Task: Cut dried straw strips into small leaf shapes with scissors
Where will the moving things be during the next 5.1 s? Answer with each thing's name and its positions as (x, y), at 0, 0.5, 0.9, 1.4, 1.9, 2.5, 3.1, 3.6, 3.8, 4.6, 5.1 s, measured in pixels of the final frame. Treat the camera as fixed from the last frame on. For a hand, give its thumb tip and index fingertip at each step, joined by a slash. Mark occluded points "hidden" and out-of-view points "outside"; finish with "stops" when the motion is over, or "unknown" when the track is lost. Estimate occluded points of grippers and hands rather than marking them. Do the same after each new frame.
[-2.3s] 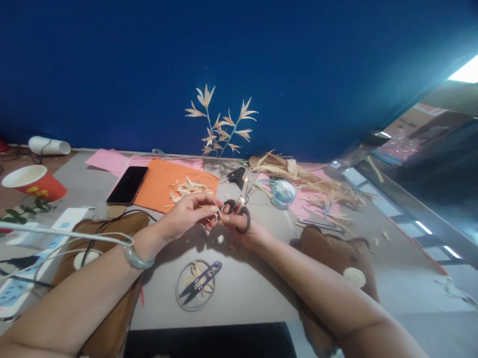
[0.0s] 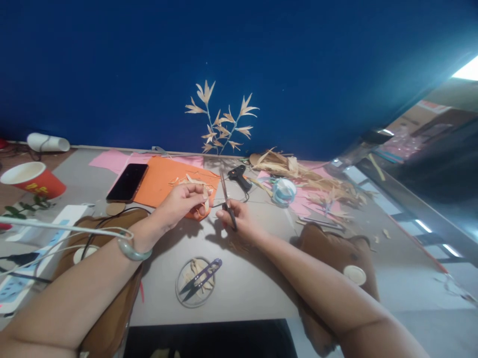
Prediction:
black-handled scissors: (226, 199) (239, 195) (241, 198) (244, 198) (220, 206) (216, 211) (216, 211) (224, 202) (223, 202) (217, 211) (216, 211)
short dried straw strip: (206, 198) (212, 203) (217, 213) (218, 208) (198, 186) (198, 186) (196, 184) (199, 185) (199, 186) (208, 202) (208, 203)
left hand: (212, 196)/(207, 198) (215, 201)/(213, 207) (217, 212)/(213, 216) (220, 207)/(216, 209) (208, 194)/(205, 197) (208, 194)/(204, 199) (207, 194)/(204, 197) (206, 190)/(206, 196) (206, 190)/(207, 196) (209, 198)/(207, 212) (209, 198)/(209, 211)
right hand: (215, 211)/(227, 215) (218, 210)/(228, 208) (218, 213)/(227, 208) (220, 208)/(230, 204) (210, 220)/(221, 220) (207, 228)/(222, 228) (207, 225)/(225, 226) (213, 211)/(226, 218) (212, 212)/(226, 218) (210, 226)/(219, 228) (209, 228)/(221, 228)

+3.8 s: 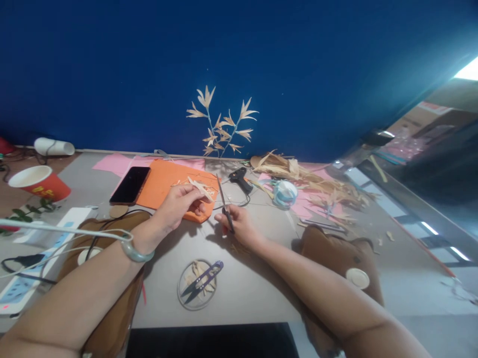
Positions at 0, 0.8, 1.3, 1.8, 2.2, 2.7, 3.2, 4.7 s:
black-handled scissors: (224, 204) (218, 213) (217, 213) (217, 213) (222, 206) (235, 195) stops
short dried straw strip: (200, 189) (209, 204) (209, 205) (209, 206) (208, 203) (194, 261) hidden (220, 250)
left hand: (207, 193)/(208, 198) (210, 200)/(208, 214) (210, 201)/(210, 214) (209, 201)/(210, 214) (208, 201)/(211, 213) (200, 246)/(191, 246) (205, 232)/(192, 234) (200, 192)/(203, 189)
right hand: (213, 214)/(227, 220) (211, 228)/(220, 230) (210, 230)/(222, 230) (209, 231)/(223, 230) (212, 218)/(225, 224) (222, 204)/(231, 216) (224, 201)/(231, 214) (226, 200)/(233, 212)

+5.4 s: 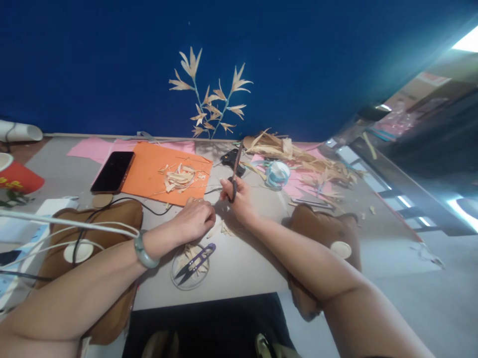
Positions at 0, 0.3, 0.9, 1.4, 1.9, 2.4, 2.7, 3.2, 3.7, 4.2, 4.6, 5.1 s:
black-handled scissors: (235, 174) (234, 175) (224, 181) (227, 178) (232, 177) (230, 178) (231, 177) (229, 178) (230, 177) (229, 178) (229, 177) (229, 183)
short dried straw strip: (217, 229) (219, 227) (200, 182) (191, 222) hidden hidden hidden hidden hidden hidden hidden hidden
pile of dried straw strips: (179, 178) (179, 178) (179, 178) (179, 178) (179, 178) (179, 178) (179, 178) (181, 177) (193, 187) stops
thin dried straw strip: hidden hidden hidden hidden hidden hidden hidden hidden hidden hidden (179, 176) (209, 194)
left hand: (210, 219)/(212, 224) (216, 226)/(217, 225) (203, 180)/(197, 182) (200, 214)/(198, 215) (187, 209)/(188, 212) (175, 175)/(178, 173) (175, 176)/(176, 176) (178, 178)/(179, 174) (191, 191)/(194, 183) (181, 183)/(182, 184) (179, 174)/(179, 171) (215, 197)/(209, 191)
right hand: (221, 179)/(228, 192) (221, 179)/(227, 192) (212, 188)/(219, 196) (213, 188)/(222, 196) (218, 182)/(225, 193) (217, 183)/(225, 194) (218, 183)/(225, 193) (216, 184)/(223, 195) (217, 183)/(224, 194) (216, 183)/(223, 194) (216, 184)/(224, 194) (207, 201)/(218, 193)

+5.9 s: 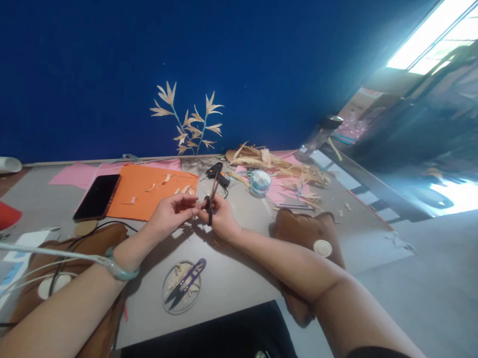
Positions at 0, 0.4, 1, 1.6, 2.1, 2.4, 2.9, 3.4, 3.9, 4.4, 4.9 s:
black-handled scissors: (211, 197) (216, 193) (214, 196) (216, 196) (212, 196) (210, 198) (211, 196) (218, 195) (204, 203) (200, 210) (199, 209)
thin dried straw strip: (195, 211) (192, 219) (198, 207) (197, 207) (195, 206) (194, 208) (181, 193) (193, 204) (187, 195) (181, 194) (182, 196)
left hand: (200, 211)/(198, 200) (195, 210)/(194, 206) (198, 208)/(201, 205) (199, 214)/(201, 203) (194, 206)/(198, 201) (196, 207)/(196, 206) (185, 192)/(178, 192) (193, 200)/(188, 199) (188, 195)/(187, 199) (179, 191)/(179, 198) (181, 190)/(179, 197)
right hand: (193, 211)/(204, 207) (195, 207)/(206, 204) (195, 209)/(205, 205) (196, 208)/(207, 201) (195, 212)/(204, 206) (193, 213)/(202, 207) (196, 209)/(203, 205) (196, 207)/(205, 203) (191, 217)/(206, 210) (192, 226)/(209, 222) (191, 224)/(211, 220)

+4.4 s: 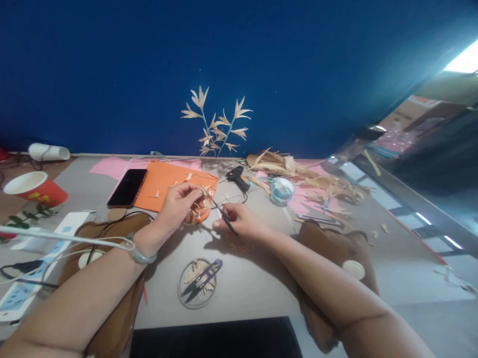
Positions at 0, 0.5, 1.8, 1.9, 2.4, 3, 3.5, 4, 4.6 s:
black-handled scissors: (220, 211) (220, 210) (241, 199) (241, 199) (223, 206) (216, 207) (222, 206) (243, 198) (235, 196)
thin dried straw strip: (205, 193) (205, 195) (214, 206) (216, 209) (201, 192) (200, 192) (204, 196) (214, 205) (216, 210)
left hand: (204, 190)/(202, 197) (205, 189)/(202, 196) (216, 202)/(209, 202) (217, 206)/(212, 206) (207, 194)/(202, 196) (205, 194)/(201, 196) (207, 193)/(201, 197) (217, 203)/(213, 207) (219, 209)/(216, 213)
right hand: (212, 225)/(228, 224) (211, 223)/(230, 222) (218, 209)/(227, 206) (218, 209)/(227, 206) (213, 218)/(229, 215) (215, 223)/(232, 219) (213, 217)/(230, 216) (219, 207)/(227, 205) (217, 209)/(227, 207)

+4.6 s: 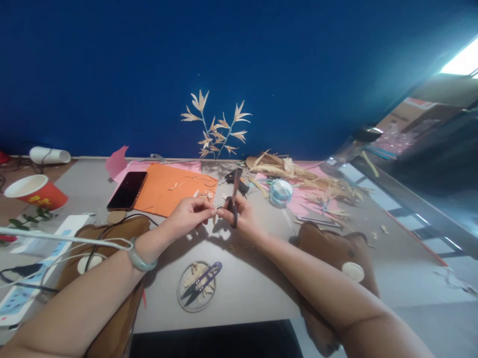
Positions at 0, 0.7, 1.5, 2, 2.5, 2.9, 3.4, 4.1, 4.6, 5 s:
black-handled scissors: (234, 198) (217, 212) (222, 201) (216, 212) (216, 212) (215, 211) (217, 211) (217, 210) (241, 197) (238, 198)
thin dried straw strip: (215, 212) (207, 200) (207, 197) (204, 195) (204, 194) (202, 194) (204, 197) (206, 201) (215, 209) (216, 212)
left hand: (218, 211)/(215, 215) (209, 196)/(206, 201) (208, 196)/(204, 198) (204, 191)/(199, 194) (205, 192)/(199, 194) (204, 191)/(198, 193) (206, 194)/(202, 198) (209, 197)/(204, 201) (215, 205)/(214, 210) (219, 211)/(218, 215)
right hand: (216, 211)/(226, 209) (206, 226)/(223, 225) (211, 214)/(224, 217) (207, 227)/(217, 225) (207, 226)/(220, 229) (207, 227)/(222, 230) (208, 225)/(223, 223) (209, 223)/(226, 223) (217, 212)/(225, 208) (218, 214)/(222, 215)

